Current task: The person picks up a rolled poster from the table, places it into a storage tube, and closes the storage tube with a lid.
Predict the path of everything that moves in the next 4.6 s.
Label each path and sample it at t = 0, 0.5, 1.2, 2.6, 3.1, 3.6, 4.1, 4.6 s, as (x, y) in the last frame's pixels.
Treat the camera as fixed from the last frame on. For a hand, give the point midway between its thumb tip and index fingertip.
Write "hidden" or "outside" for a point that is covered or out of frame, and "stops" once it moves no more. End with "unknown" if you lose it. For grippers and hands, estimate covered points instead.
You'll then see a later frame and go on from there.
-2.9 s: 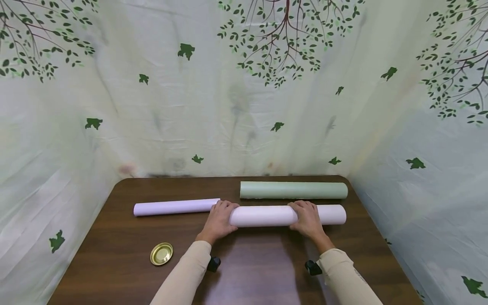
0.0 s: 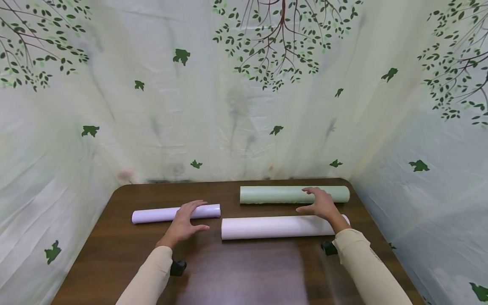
rolled lavender poster: (176, 213) (176, 213) (176, 213) (176, 213) (176, 214) (174, 214) (171, 212) (172, 204)
left hand: (201, 215) (180, 209) (174, 209) (175, 214) (175, 214) (173, 214) (170, 212) (170, 205)
right hand: (293, 200) (294, 193) (283, 192) (281, 196) stops

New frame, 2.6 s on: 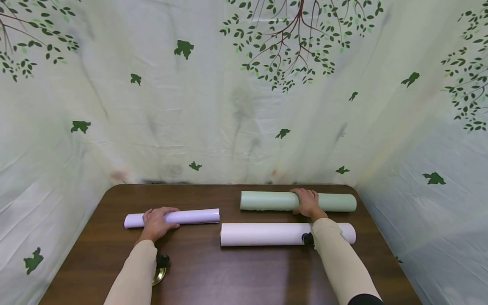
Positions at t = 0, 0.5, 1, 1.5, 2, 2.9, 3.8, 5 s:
pale green storage tube: (297, 202) (297, 201) (297, 201) (297, 201) (297, 202) (298, 201) (308, 208) (313, 224)
rolled lavender poster: (173, 218) (173, 219) (171, 219) (168, 217) (169, 209) (163, 214) (165, 216) (172, 229)
left hand: (171, 218) (172, 218) (169, 218) (166, 216) (167, 209) (163, 212) (165, 215) (171, 227)
right hand: (285, 201) (284, 202) (284, 202) (284, 202) (284, 202) (284, 201) (294, 208) (297, 223)

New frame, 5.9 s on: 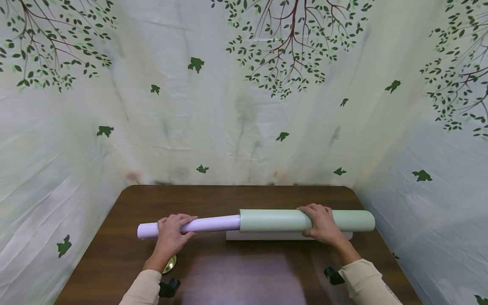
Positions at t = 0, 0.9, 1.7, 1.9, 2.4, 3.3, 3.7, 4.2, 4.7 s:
pale green storage tube: (306, 220) (304, 222) (302, 222) (302, 222) (300, 220) (297, 220) stops
rolled lavender poster: (191, 225) (196, 227) (202, 226) (205, 226) (207, 224) (215, 226) (218, 227) stops
left hand: (190, 225) (194, 227) (201, 225) (203, 224) (206, 224) (214, 226) (217, 226) stops
right hand: (293, 221) (290, 222) (288, 222) (288, 222) (286, 221) (283, 221) (281, 221) stops

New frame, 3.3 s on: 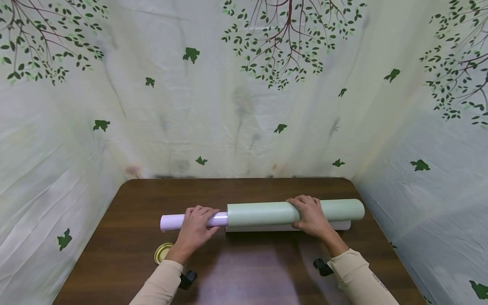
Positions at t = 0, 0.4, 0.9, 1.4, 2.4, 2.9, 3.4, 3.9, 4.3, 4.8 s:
left hand: (213, 219) (215, 219) (216, 219) (217, 220) (190, 207) (176, 207) (171, 212) (171, 217) (171, 218) (176, 218)

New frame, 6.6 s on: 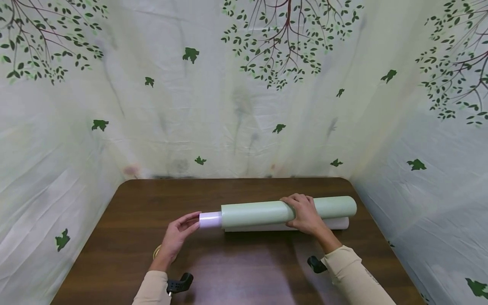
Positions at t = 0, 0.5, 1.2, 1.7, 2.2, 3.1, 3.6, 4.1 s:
left hand: (193, 219) (197, 218) (205, 214) (209, 212) (212, 213) (213, 215) (196, 219) (175, 227)

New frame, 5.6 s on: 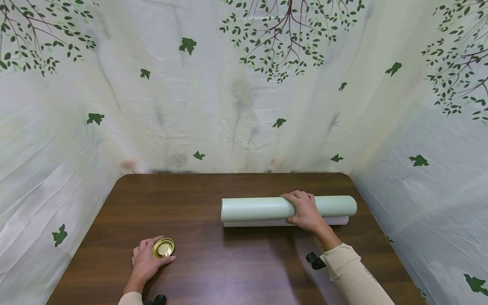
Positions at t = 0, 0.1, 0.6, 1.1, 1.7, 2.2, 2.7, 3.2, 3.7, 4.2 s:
round gold lid: (164, 248) (164, 248) (165, 247) (165, 244) (171, 240) (179, 235) (188, 229) (195, 225) (206, 220) (212, 216)
left hand: (163, 247) (163, 247) (163, 245) (162, 242) (169, 239) (178, 233) (188, 227) (193, 224) (202, 219) (207, 215)

